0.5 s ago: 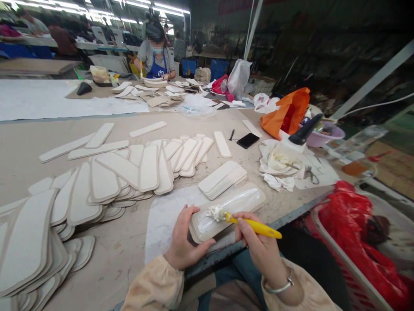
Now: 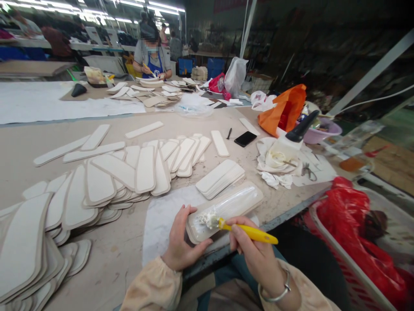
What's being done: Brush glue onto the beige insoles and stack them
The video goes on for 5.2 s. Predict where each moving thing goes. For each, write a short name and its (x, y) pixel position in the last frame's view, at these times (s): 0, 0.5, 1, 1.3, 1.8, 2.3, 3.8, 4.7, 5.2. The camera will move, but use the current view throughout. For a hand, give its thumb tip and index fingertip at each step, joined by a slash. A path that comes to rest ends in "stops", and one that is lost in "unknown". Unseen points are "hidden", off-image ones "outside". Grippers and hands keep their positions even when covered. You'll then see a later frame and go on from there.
yellow glue brush: (239, 229) (241, 233) (290, 214) (280, 206) (280, 203) (294, 215) (317, 214) (282, 200) (264, 202)
white insole pad: (216, 175) (216, 175) (216, 175) (216, 175) (216, 175) (216, 175) (210, 161) (237, 205) (224, 207)
left hand: (207, 238)/(190, 208) (207, 238)/(190, 208) (204, 236)/(191, 208) (202, 235)/(190, 208) (204, 233)/(193, 208) (204, 235)/(193, 209) (199, 177)/(194, 183) (207, 220)/(199, 229) (182, 216)/(183, 220)
right hand: (232, 227)/(224, 225) (237, 231)/(230, 233) (282, 208)/(275, 205) (274, 200)/(268, 200) (276, 200)/(266, 198) (286, 210)/(275, 209) (308, 208)/(302, 201) (261, 197)/(284, 194) (244, 198)/(260, 199)

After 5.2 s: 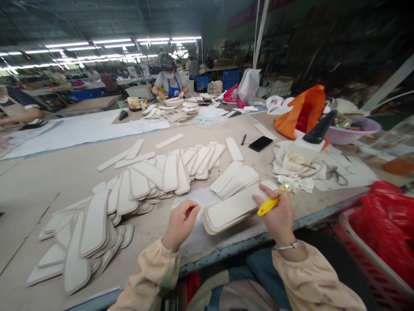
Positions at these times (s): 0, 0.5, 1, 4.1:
yellow glue brush: (273, 200) (269, 201) (274, 198) (336, 181)
beige insole: (238, 209) (238, 209) (238, 209) (304, 214)
white insole pad: (237, 206) (236, 207) (236, 206) (304, 212)
left hand: (199, 208)/(199, 212) (207, 235)/(212, 223) (208, 232)/(216, 223) unknown
right hand: (254, 197)/(270, 198) (253, 198)/(267, 199) (259, 194)/(270, 195) (318, 173)/(325, 179)

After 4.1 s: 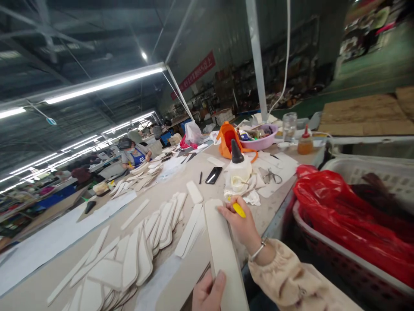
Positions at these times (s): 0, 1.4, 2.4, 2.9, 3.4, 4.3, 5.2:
yellow glue brush: (236, 206) (244, 203) (245, 210) hidden hidden (190, 268) (214, 230)
beige insole: (224, 255) (235, 250) (238, 252) (180, 266) (158, 261) (132, 256) (132, 256)
white insole pad: (223, 253) (235, 248) (239, 250) (182, 263) (159, 260) (132, 255) (132, 255)
right hand: (220, 208)/(231, 207) (230, 205)/(239, 203) (226, 208)/(239, 208) unknown

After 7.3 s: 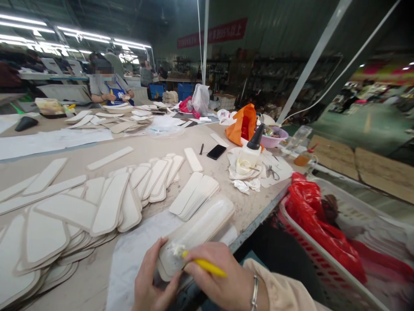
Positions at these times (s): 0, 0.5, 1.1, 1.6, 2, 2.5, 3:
yellow glue brush: (199, 262) (255, 202) (270, 200) (266, 200) (263, 198) (255, 201) (248, 203)
white insole pad: (186, 194) (186, 194) (189, 191) (183, 185) (211, 207) (217, 223) (208, 224)
left hand: (176, 267)/(161, 241) (169, 274)/(160, 243) (179, 206)/(174, 207) (173, 195)/(169, 200) (196, 212)/(190, 218) (190, 230)/(183, 235) (175, 239)/(174, 245)
right hand: (190, 265)/(187, 265) (249, 197)/(244, 197) (263, 194)/(257, 191) (259, 197)/(254, 192) (259, 196)/(255, 195) (246, 201)/(252, 197) (230, 209)/(242, 200)

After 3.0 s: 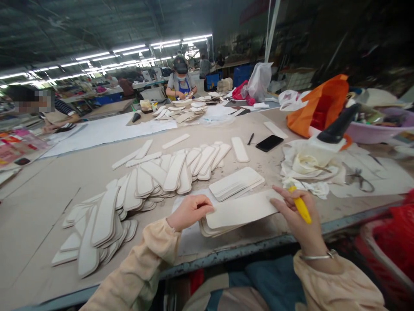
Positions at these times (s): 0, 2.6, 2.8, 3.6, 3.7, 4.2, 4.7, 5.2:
yellow glue brush: (299, 202) (287, 206) (295, 208) (352, 210) stops
beige insole: (236, 220) (236, 220) (236, 220) (291, 246) (295, 248) (302, 253) (301, 243) (302, 244)
white insole pad: (245, 208) (241, 211) (244, 210) (309, 250) (313, 252) (319, 256) (315, 246) (314, 246)
right hand: (273, 202)/(290, 197) (272, 203)/(277, 198) (277, 200)/(286, 203) (322, 198)/(334, 203) stops

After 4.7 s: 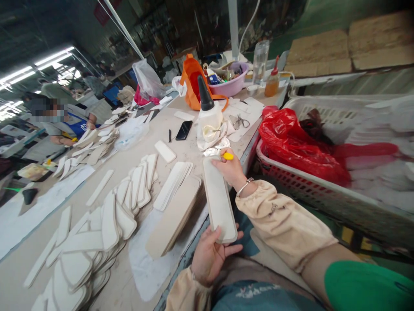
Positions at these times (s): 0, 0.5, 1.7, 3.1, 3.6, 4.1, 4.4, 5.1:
yellow glue brush: (226, 155) (226, 155) (224, 158) (214, 171) (199, 187) (215, 175) (216, 176) (210, 178)
beige insole: (220, 199) (220, 199) (221, 214) (106, 223) stops
white insole pad: (220, 197) (220, 198) (221, 213) (106, 223) stops
beige insole: (173, 216) (173, 216) (173, 216) (173, 216) (173, 216) (166, 217) (130, 226) (164, 213)
left hand: (221, 227)/(225, 217) (226, 231)/(222, 217) (215, 225)/(221, 220) (159, 260)/(138, 241) (166, 252)/(151, 242) (155, 250)/(151, 245) (110, 236)/(117, 232) (163, 250)/(165, 246)
right hand: (212, 161)/(221, 157) (213, 161)/(221, 157) (206, 166)/(218, 160) (205, 169)/(206, 167) (193, 187)/(192, 183) (206, 174)/(208, 172) (207, 175)/(209, 172) (202, 182)/(203, 176)

